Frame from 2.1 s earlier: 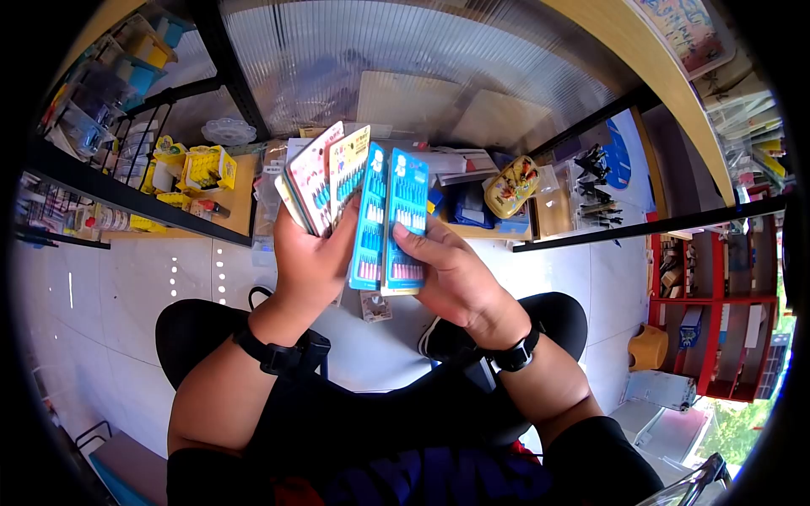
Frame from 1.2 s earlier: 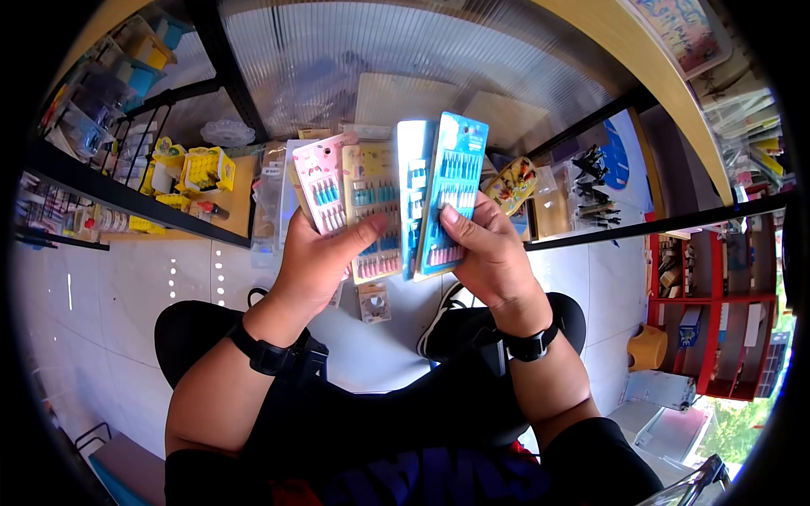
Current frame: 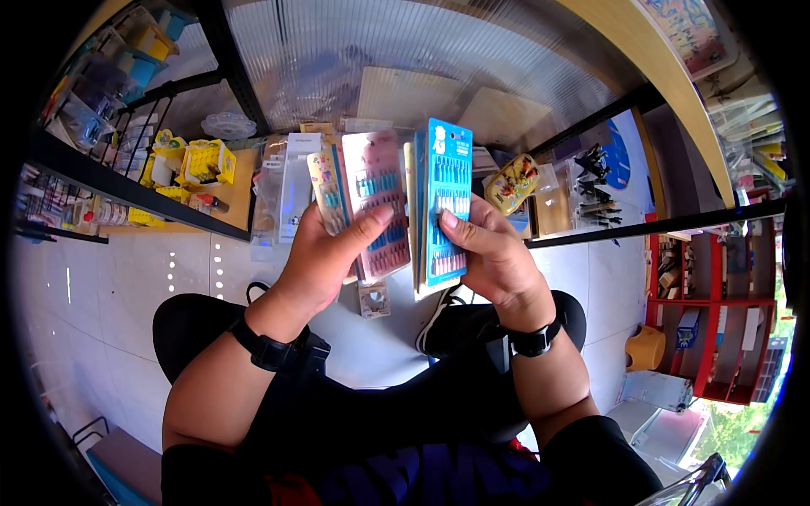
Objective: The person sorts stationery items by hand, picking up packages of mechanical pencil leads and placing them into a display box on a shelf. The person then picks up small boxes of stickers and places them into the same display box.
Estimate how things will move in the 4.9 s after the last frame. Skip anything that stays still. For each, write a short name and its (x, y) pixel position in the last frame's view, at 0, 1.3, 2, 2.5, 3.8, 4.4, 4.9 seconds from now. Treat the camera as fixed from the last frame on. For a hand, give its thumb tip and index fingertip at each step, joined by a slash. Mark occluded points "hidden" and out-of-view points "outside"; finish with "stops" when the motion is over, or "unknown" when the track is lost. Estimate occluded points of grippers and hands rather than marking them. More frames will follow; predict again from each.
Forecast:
blue pencil lead pack: (448, 202) (459, 189) (435, 203) (484, 184) (401, 222) (367, 182) (397, 210)
pink pencil lead pack: (377, 202) (412, 190) hidden hidden hidden hidden hidden
pink pencil lead pack: hidden (355, 212) (375, 214) (433, 193) hidden hidden hidden
bunch of blue and yellow lead packs: (328, 190) (315, 187) (339, 205) (355, 205) (365, 226) (400, 168) (399, 155)
left hand: (382, 208)/(386, 182) (344, 182)/(374, 175) (360, 191)/(376, 176) (354, 191)/(369, 182) (409, 243)/(416, 211) (368, 216)/(415, 199) (383, 218)/(397, 163)
right hand: (447, 210)/(418, 189) (453, 197)/(431, 178) (432, 210)/(406, 192) (481, 184)/(453, 170) (412, 230)/(425, 167) (358, 303)/(372, 278) (397, 255)/(398, 174)

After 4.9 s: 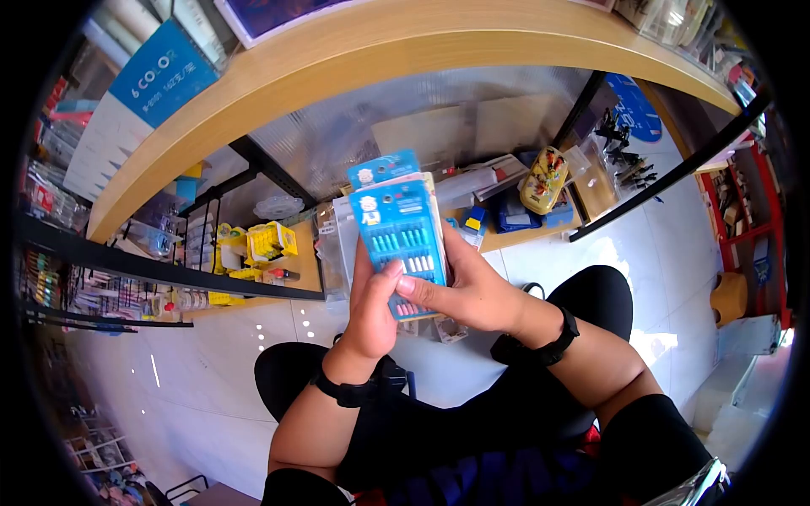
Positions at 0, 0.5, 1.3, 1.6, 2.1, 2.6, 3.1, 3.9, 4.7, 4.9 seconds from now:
blue pencil lead pack: (401, 249) (437, 227) (455, 218) (425, 233) (403, 257) (446, 233) (459, 237) (512, 288) hidden hidden
yellow pencil lead pack: hidden hidden hidden hidden hidden hidden hidden hidden (191, 421) (148, 416)
bunch of blue and yellow lead packs: (390, 209) (429, 185) (468, 168) (433, 193) (412, 220) (418, 214) (402, 221) (340, 236) (85, 274) (63, 269)
left hand: (390, 259)/(397, 212) outside (340, 210)/(355, 177) (391, 198)/(437, 181) (388, 211)/(423, 202) (390, 214)/(425, 207) (438, 262)/(460, 214) (467, 371)/(515, 220) outside/(189, 292) (190, 502)/(132, 296)
right hand: (402, 282)/(397, 221) (431, 247)/(419, 222) (437, 248)/(436, 186) (422, 256)/(442, 187) (422, 260)/(467, 147) (438, 226)/(437, 172) (458, 217)/(477, 148) (556, 206)/(542, 112) unknown

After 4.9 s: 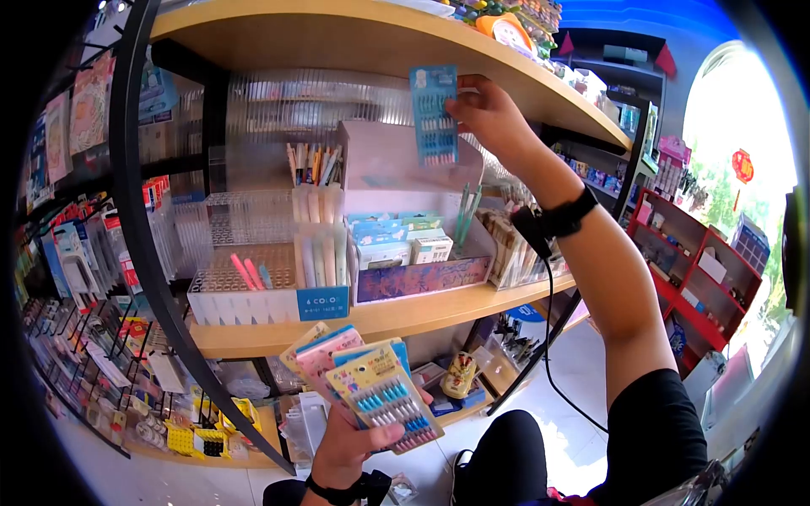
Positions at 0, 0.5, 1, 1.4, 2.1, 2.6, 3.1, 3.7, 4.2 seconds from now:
blue pencil lead pack: (435, 116) (364, 135) (366, 141) (363, 139) (363, 138) (349, 148) stops
yellow pencil lead pack: (386, 400) (368, 373) (371, 366) (381, 364) (382, 359) (377, 359) (374, 353) (387, 222) (388, 125)
bunch of blue and yellow lead packs: (311, 359) (305, 339) (312, 338) (327, 336) (329, 333) (323, 334) (320, 337) (307, 337) (319, 341)
left hand: (397, 428)/(394, 367) (386, 401)/(385, 351) (389, 395)/(388, 345) (396, 394)/(394, 347) (396, 387)/(396, 345) (388, 383)/(384, 344) (388, 381)/(383, 341) (363, 385)/(385, 342) (385, 381)/(397, 350)
right hand: (447, 104)/(448, 84) (373, 118)/(375, 110) (376, 120)/(379, 105) (372, 115)/(372, 104) (383, 108)/(387, 92) (387, 250)/(370, 223) (389, 319)/(382, 299) (417, 171)/(413, 162) (407, 92)/(413, 86)

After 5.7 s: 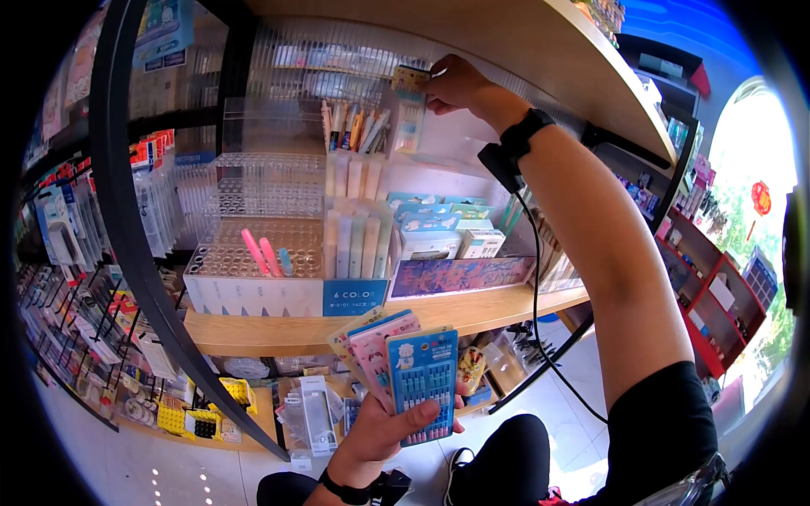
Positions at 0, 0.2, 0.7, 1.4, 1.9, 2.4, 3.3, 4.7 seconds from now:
blue pencil lead pack: (424, 386) (423, 387) (399, 377) (410, 381) (477, 196) (446, 91) (412, 113) (411, 111)
yellow pencil lead pack: hidden hidden hidden hidden (392, 379) (406, 383) (409, 386) (413, 388)
bunch of blue and yellow lead packs: (357, 347) (356, 347) (332, 339) (332, 342) (325, 342) (337, 347) (343, 346) (348, 346)
left hand: (437, 400)/(444, 363) (436, 400)/(443, 363) (415, 395)/(420, 352) (355, 400)/(414, 345) (344, 395)/(418, 353) (380, 400)/(423, 355) (395, 398)/(429, 359) (403, 398)/(429, 358)
right hand: (419, 83)/(427, 83) (418, 82)/(431, 78) (428, 290)/(437, 255) (431, 347)/(420, 314) (530, 136)/(519, 118) (474, 67)/(477, 54) (417, 83)/(433, 66) (416, 94)/(439, 105)

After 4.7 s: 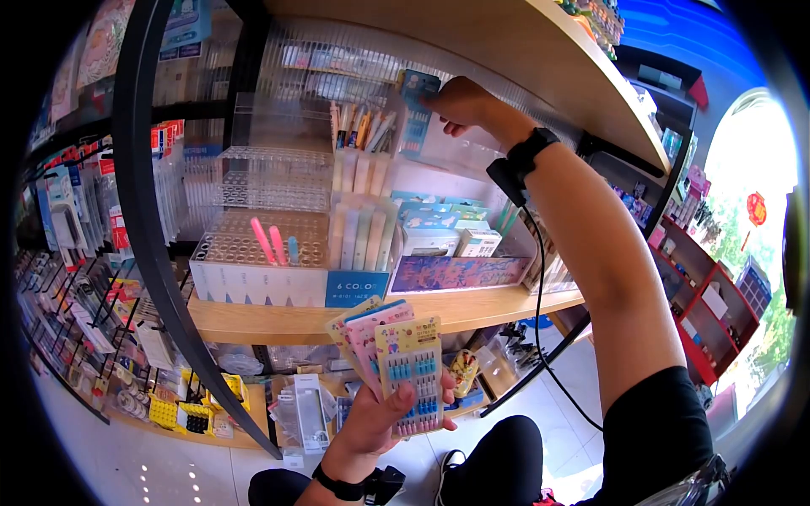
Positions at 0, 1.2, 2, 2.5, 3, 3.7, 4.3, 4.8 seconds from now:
yellow pencil lead pack: (413, 376) (423, 379) (407, 372) (406, 365) (446, 253) (443, 92) (415, 113) (412, 114)
pink pencil lead pack: hidden hidden hidden hidden (371, 360) (383, 365) (383, 364) (390, 363)
bunch of blue and yellow lead packs: (351, 334) (366, 339) (343, 333) (331, 334) (333, 353) (356, 341) stops
left hand: (404, 383)/(428, 349) (422, 384)/(443, 356) (416, 382)/(427, 351) (393, 373)/(416, 346) (372, 362)/(409, 345) (385, 368)/(424, 353) (387, 365)/(424, 354) (395, 365)/(429, 353)
right hand: (421, 98)/(442, 110) (405, 108)/(428, 130) (413, 130)/(426, 129) (421, 323)/(424, 304) (468, 195)/(454, 192) (467, 73)/(469, 69) (425, 81)/(430, 76) (418, 87)/(433, 71)

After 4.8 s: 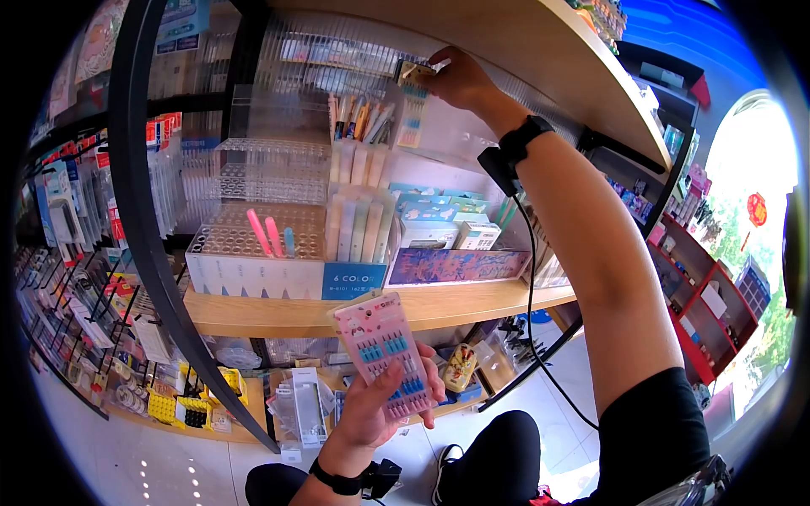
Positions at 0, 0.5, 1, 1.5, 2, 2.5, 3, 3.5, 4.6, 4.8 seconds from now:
pink pencil lead pack: (386, 357) (381, 358) (392, 363) (426, 307) (469, 87) (444, 76) (421, 108) (412, 107) (401, 117) (401, 117)
pink pencil lead pack: hidden hidden hidden (371, 358) (384, 359) (373, 357) (378, 357) (378, 356) (387, 368) (392, 372)
bunch of blue and yellow lead packs: (352, 336) (355, 342) (358, 348) (337, 347) (351, 342) (336, 340) (342, 340) (344, 339) (354, 346) (352, 339)
left hand: (391, 359)/(426, 346) (403, 372)/(422, 353) (423, 383)/(428, 349) (349, 370)/(411, 341) (355, 361)/(422, 348) (345, 356)/(412, 349) (354, 353)/(417, 350) (357, 356)/(418, 350) (355, 375)/(429, 356) (342, 365)/(425, 350)
right hand: (417, 79)/(433, 63) (394, 201)/(409, 185) (412, 319)/(405, 291) (458, 233)/(450, 220) (511, 62)/(508, 59) (481, 53)/(482, 51) (444, 72)/(444, 72) (414, 75)/(422, 68) (398, 330)/(391, 303) (406, 333)/(398, 307)

